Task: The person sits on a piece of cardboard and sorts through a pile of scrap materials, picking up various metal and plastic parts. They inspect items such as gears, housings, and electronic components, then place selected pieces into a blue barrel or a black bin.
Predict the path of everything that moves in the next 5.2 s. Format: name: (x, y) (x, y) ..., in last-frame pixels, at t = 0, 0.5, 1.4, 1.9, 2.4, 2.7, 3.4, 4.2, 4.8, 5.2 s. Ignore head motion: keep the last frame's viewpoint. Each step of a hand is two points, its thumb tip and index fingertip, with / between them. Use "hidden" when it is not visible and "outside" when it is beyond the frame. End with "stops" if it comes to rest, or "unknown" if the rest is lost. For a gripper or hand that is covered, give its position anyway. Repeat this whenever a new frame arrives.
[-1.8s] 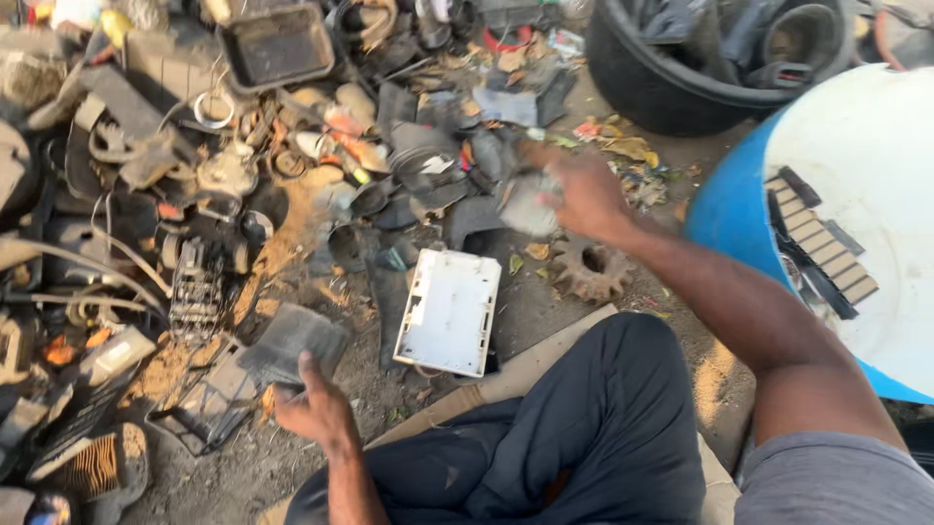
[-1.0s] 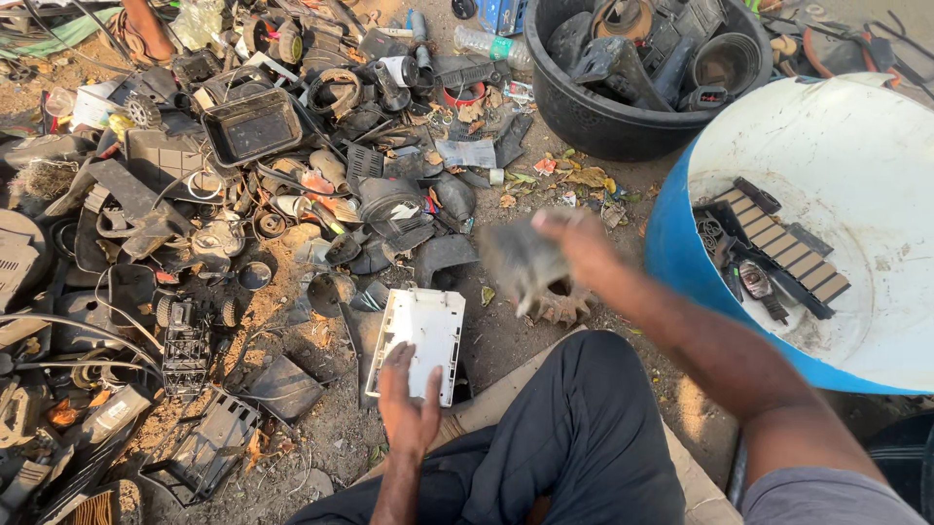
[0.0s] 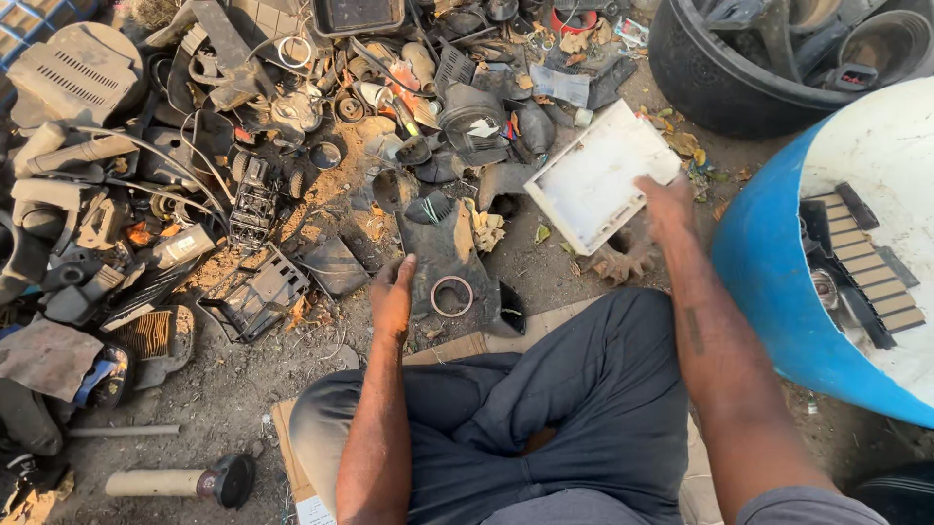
white plastic tray: (603, 176) (637, 198) hidden hidden hidden hidden hidden hidden (866, 337) (866, 337)
flat grey notched panel: (442, 262) (446, 258) (610, 203) (542, 192) (511, 202) (491, 237) (450, 294) (464, 263) (505, 299) (598, 211)
black ribbed plastic cover: hidden hidden (431, 232) (393, 226) hidden hidden hidden hidden hidden hidden
black slotted plastic frame: (255, 296) (255, 296) (255, 296) (255, 296) (255, 296) (267, 286) (444, 243) (492, 207) (499, 253) (635, 203)
black square plate: (334, 267) (334, 267) (334, 267) (334, 267) (334, 267) (334, 267) (334, 267) (283, 250) (349, 247) (364, 256)
left hand: (410, 256)/(414, 259) (431, 266)/(408, 257) (401, 232)/(373, 228) (400, 245)/(399, 240) outside (237, 301)/(228, 317) (420, 253)/(414, 236) (309, 279)/(301, 277) (357, 262)/(346, 276) (350, 260)/(343, 271)
right hand: (630, 176)/(643, 159) (702, 188)/(715, 183) (605, 213)/(614, 198) (556, 207)/(565, 191) (531, 215)/(535, 197) (512, 243)/(512, 227) (476, 283)/(469, 261) (506, 251)/(496, 232) (527, 277)/(511, 220) (621, 202)/(639, 180)

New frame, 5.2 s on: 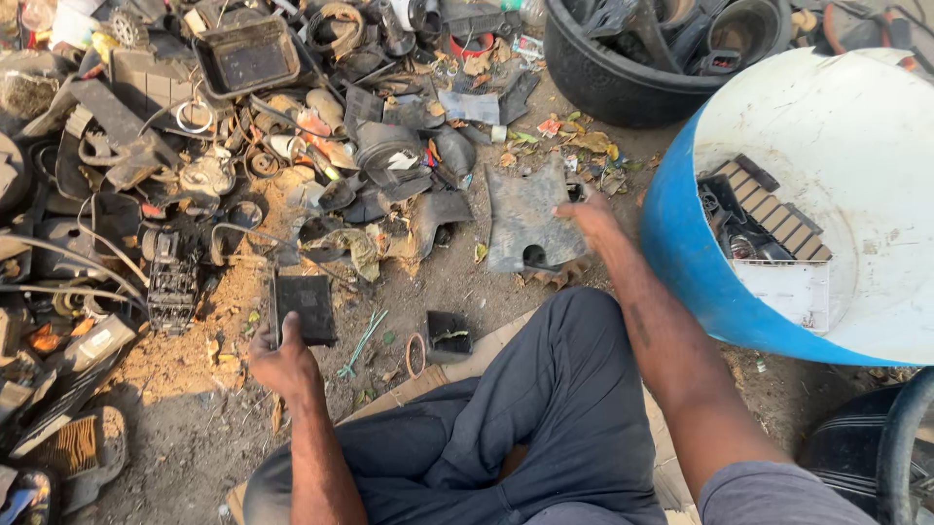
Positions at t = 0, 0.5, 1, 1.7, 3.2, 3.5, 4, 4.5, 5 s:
flat grey notched panel: (528, 219) (505, 231) hidden hidden (621, 14) (621, 14) hidden hidden hidden
black slotted plastic frame: (562, 204) (527, 195) hidden hidden hidden hidden hidden hidden hidden
black square plate: (304, 309) (311, 306) (324, 308) (503, 215) hidden hidden hidden hidden hidden
black square plastic cup: (448, 335) (448, 335) (448, 335) (448, 335) (448, 335) (448, 335) (442, 334) (410, 309) (293, 361)
curved black plastic duct: (441, 214) (441, 214) (441, 214) (441, 214) (460, 273) (444, 259) (275, 354) (372, 314) (250, 320)
left hand: (290, 317)/(284, 329) (298, 313)/(289, 319) (310, 315)/(307, 329) (331, 315)/(326, 296) (386, 313)/(380, 306) (375, 322)/(366, 318) (242, 359)/(243, 353) (369, 310)/(374, 322) (262, 394)/(236, 390)
right hand: (548, 206)/(561, 181) (532, 249)/(543, 217) outside (529, 222)/(520, 208) (445, 259)/(459, 232) (433, 285)/(437, 248) (451, 355)/(428, 291) (426, 339)/(402, 280) (438, 267)/(438, 229)

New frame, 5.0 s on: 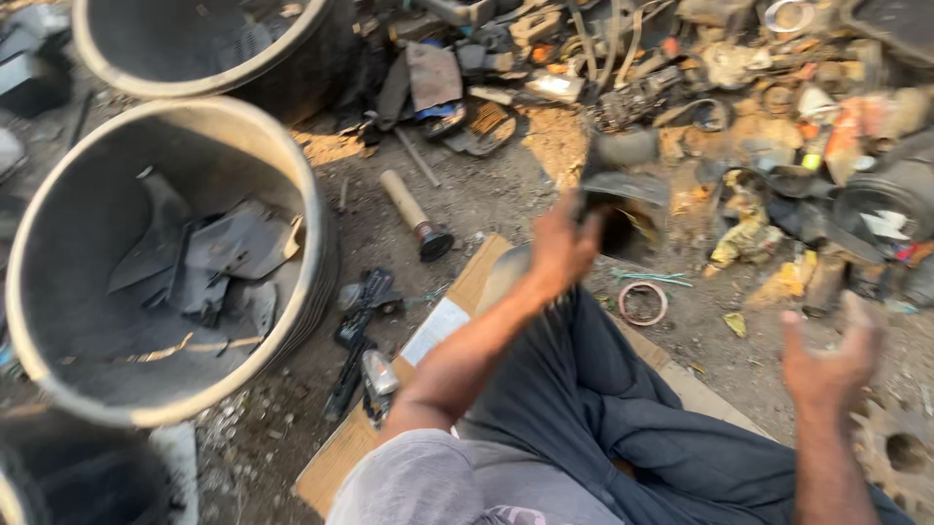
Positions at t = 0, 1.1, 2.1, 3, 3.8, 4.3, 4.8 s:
black square plastic cup: (620, 226) hidden (258, 245) stops
curved black plastic duct: (625, 175) hidden (234, 306) stops
black toy car chassis: (630, 96) (654, 83) (411, 238) hidden (367, 304) stops
beige-handled flashlight: (416, 214) (416, 214) (416, 214) (370, 253) (379, 238) stops
pleated air filter: (485, 127) (485, 127) (485, 127) (485, 127) (471, 99) (640, 233) (770, 324)
left hand: (597, 217)/(591, 197) (644, 114)/(616, 100) (409, 260)/(394, 249) (423, 261)/(421, 257) (500, 117)/(480, 100) (585, 223)/(598, 184) (384, 96)/(345, 75)
right hand: (784, 317)/(840, 300) (712, 316)/(735, 291) (699, 324)/(720, 293) (700, 337)/(716, 310) (679, 322)/(690, 297) (642, 237)/(643, 232) (760, 352)/(808, 354)

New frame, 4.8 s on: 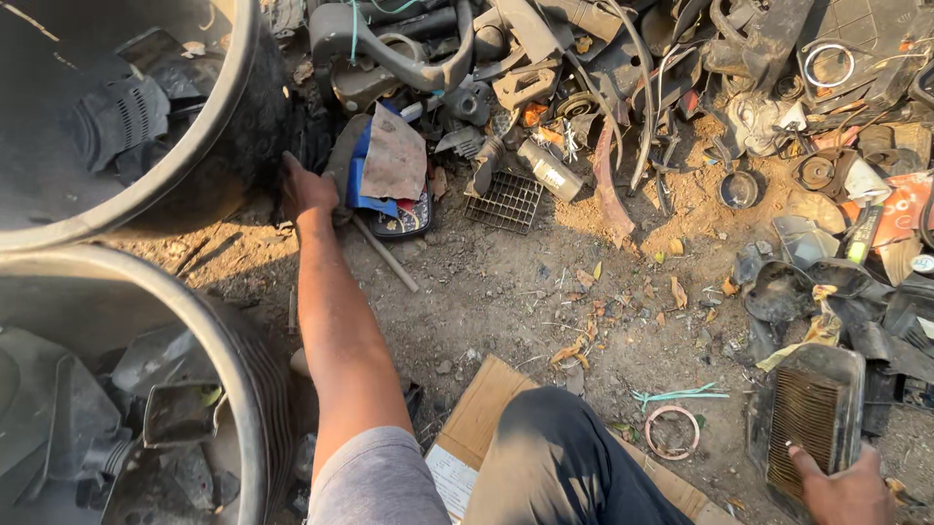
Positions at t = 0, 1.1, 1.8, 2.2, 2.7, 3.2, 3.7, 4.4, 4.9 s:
pleated air filter: (806, 426) (794, 415) (795, 413) (794, 426) (792, 417) (783, 422) (792, 399) outside outside
thin grey pipe: (385, 254) (385, 254) (385, 254) (385, 254) (385, 254) (385, 254) (692, 358) (709, 327) (687, 301)
red and black oval cover: (400, 217) (443, 184) (766, 231) stops
dark phone back cover: hidden (376, 165) (376, 165) (375, 161) (607, 233) (674, 296) stops
black cloth with white lettering: (296, 182) (706, 359) stops
left hand: (332, 167)/(278, 144) (441, 193)/(407, 195) (515, 167)/(499, 151) (394, 178)/(360, 157) (597, 257)/(560, 257) (453, 152)/(452, 162) (731, 342)/(724, 331) (631, 354)/(620, 340) (649, 350)/(639, 339)
right hand: (793, 453)/(845, 455) (775, 440)/(826, 435) (781, 444)/(840, 435) (782, 454)/(832, 457) (778, 445)/(832, 435) (769, 453)/(816, 450) (767, 432)/(816, 420) outside outside

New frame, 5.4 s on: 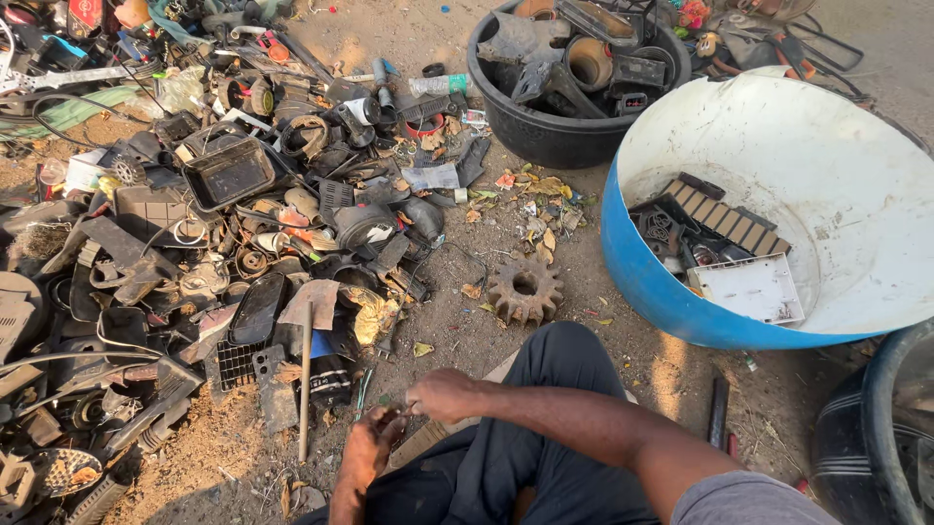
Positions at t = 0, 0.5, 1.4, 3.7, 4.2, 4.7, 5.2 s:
thin grey pipe: (305, 382) (305, 382) (305, 382) (322, 354) (494, 324) (464, 310) (440, 284)
blue plastic shard: (321, 344) (321, 344) (321, 344) (321, 344) (321, 344) (361, 357) (380, 397)
left hand: (399, 420)/(394, 408) (338, 418)/(333, 410) (338, 417)/(330, 417) (331, 358)/(335, 342) (326, 362)/(325, 370) (347, 366)/(350, 366) (343, 318)/(322, 298)
right hand: (417, 407)/(418, 405) (641, 298)/(625, 289) (680, 306)/(659, 301) unknown

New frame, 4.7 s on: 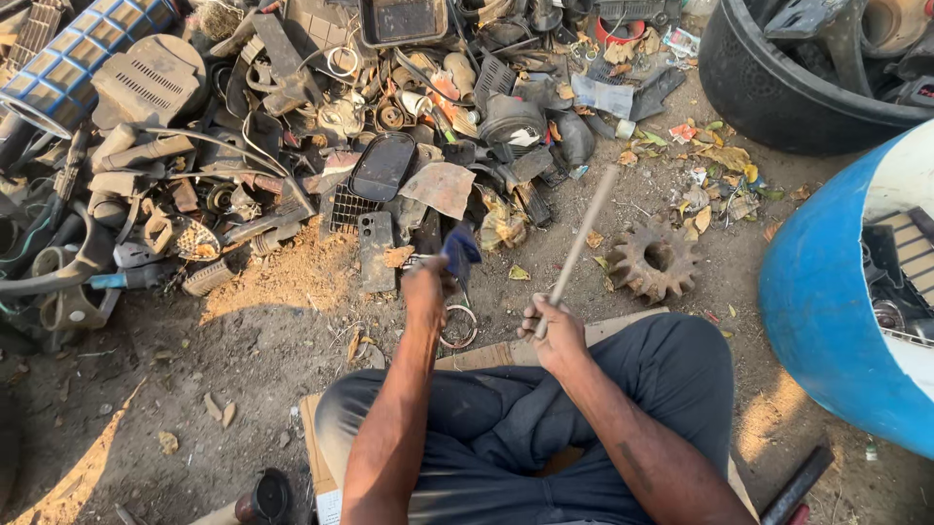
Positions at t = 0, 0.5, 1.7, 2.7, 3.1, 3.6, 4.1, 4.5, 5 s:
thin grey pipe: (576, 251) (564, 213) outside (607, 275) (716, 260) hidden hidden hidden hidden
blue plastic shard: (460, 252) (462, 297) (453, 295) (447, 278) (436, 246) (529, 247) (514, 271) (459, 305) hidden
copper-coloured ring: (457, 325) (457, 325) (457, 325) (457, 325) (457, 325) (457, 325) (443, 314) (425, 281) (506, 300)
pinkish-brown sheet: (438, 188) (438, 187) (831, 145) hidden hidden hidden hidden hidden hidden
left hand: (443, 254)/(444, 255) (456, 207)/(444, 179) (440, 283)/(439, 279) (424, 295)/(420, 285) (429, 281)/(429, 273) (445, 286)/(437, 278) (442, 297)/(436, 292) (412, 269)/(410, 266) (485, 283)/(486, 278)
right hand: (541, 294)/(537, 293) (558, 281)/(555, 277) (863, 201)/(893, 187) (581, 281)/(572, 282) (684, 301)/(668, 287) (534, 283)/(536, 276) (532, 282)/(535, 271) (475, 318)/(474, 305) (517, 291)/(514, 286)

